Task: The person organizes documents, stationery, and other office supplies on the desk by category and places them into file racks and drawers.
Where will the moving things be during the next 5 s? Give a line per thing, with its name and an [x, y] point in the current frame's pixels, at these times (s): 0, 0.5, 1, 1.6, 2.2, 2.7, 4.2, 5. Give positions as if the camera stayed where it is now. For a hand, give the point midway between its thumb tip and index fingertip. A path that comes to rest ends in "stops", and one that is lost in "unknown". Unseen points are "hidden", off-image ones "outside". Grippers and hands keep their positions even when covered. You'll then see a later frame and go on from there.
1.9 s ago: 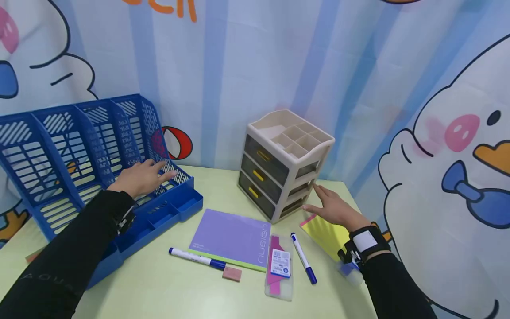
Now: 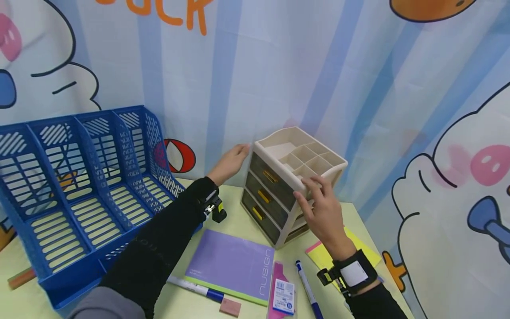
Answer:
beige three-drawer organizer: [292, 186] [291, 185] [292, 184] [290, 183] [288, 182] [289, 180] [298, 173] [286, 163]
left hand: [249, 147] [258, 142] [259, 145] [260, 148] [259, 150] [259, 153] [273, 160] [251, 171]
right hand: [295, 186] [294, 183] [296, 183] [306, 179] [312, 177] [317, 171] [330, 163] [323, 178]

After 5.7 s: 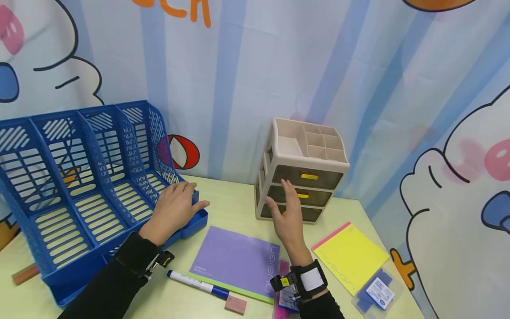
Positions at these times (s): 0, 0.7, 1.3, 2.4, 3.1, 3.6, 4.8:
blue plastic file rack: [96, 191] [97, 188] [93, 188] [126, 185] [126, 185] [127, 187] [165, 181]
left hand: [206, 191] [189, 199] [185, 198] [201, 206] [152, 219] [121, 226] [121, 211]
right hand: [273, 187] [237, 220] [231, 229] [228, 206] [218, 205] [215, 202] [230, 207]

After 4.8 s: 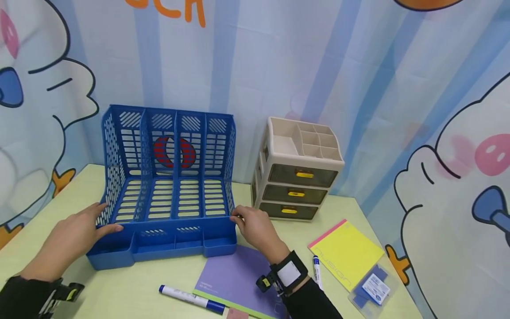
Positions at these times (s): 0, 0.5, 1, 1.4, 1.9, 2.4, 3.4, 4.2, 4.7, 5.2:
purple notebook with green spine: [239, 281] [239, 281] [239, 281] [239, 281] [239, 281] [239, 281] [239, 281] [263, 287] [263, 286] [265, 279]
left hand: [125, 213] [123, 212] [122, 213] [124, 211] [139, 211] [184, 227] [225, 281] [225, 288] stops
right hand: [233, 214] [232, 213] [231, 213] [231, 213] [236, 212] [243, 227] [246, 246] [248, 249] [250, 248] [254, 240]

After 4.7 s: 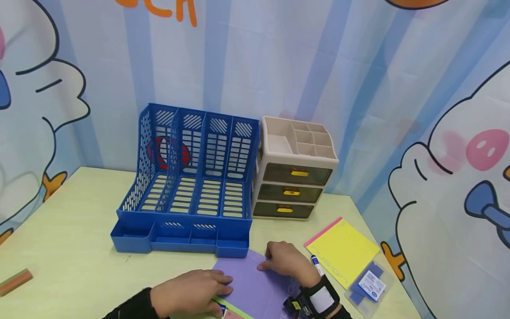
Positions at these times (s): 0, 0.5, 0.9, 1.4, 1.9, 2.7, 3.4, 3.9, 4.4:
purple notebook with green spine: [254, 285] [261, 281] [267, 276] [272, 275] [286, 250] [288, 229] [283, 211] [266, 191] [251, 194]
left hand: [233, 292] [234, 292] [232, 291] [231, 292] [232, 285] [233, 242] [233, 215] [219, 180] [219, 181]
right hand: [262, 256] [267, 249] [270, 244] [277, 242] [293, 225] [300, 214] [307, 202] [293, 191] [282, 194]

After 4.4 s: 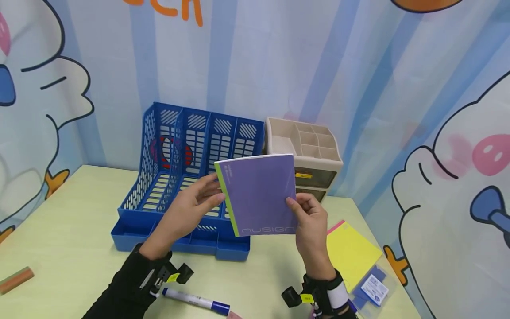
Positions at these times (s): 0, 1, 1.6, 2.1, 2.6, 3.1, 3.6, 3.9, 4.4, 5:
purple notebook with green spine: [257, 195] [238, 209] [231, 211] [216, 199] [210, 189] [221, 175] [229, 165] [232, 165] [241, 166] [242, 168]
left hand: [223, 182] [213, 185] [211, 183] [195, 173] [187, 167] [204, 160] [219, 151] [227, 148] [238, 151] [240, 155]
right hand: [286, 195] [267, 203] [262, 200] [253, 200] [249, 204] stops

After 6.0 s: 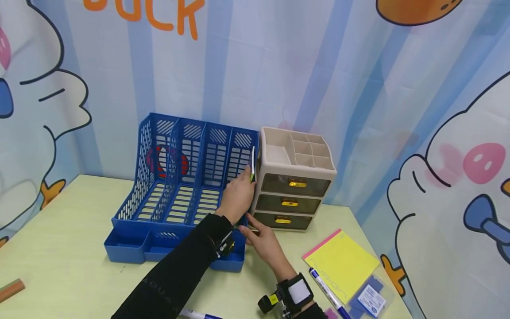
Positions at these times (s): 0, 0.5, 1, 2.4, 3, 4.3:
purple notebook with green spine: [252, 175] [253, 176] [252, 176] [244, 186] stops
left hand: [252, 172] [250, 177] [249, 176] [229, 209] [226, 212] unknown
right hand: [244, 214] [245, 215] [244, 215] [247, 213] [262, 214] [317, 234]

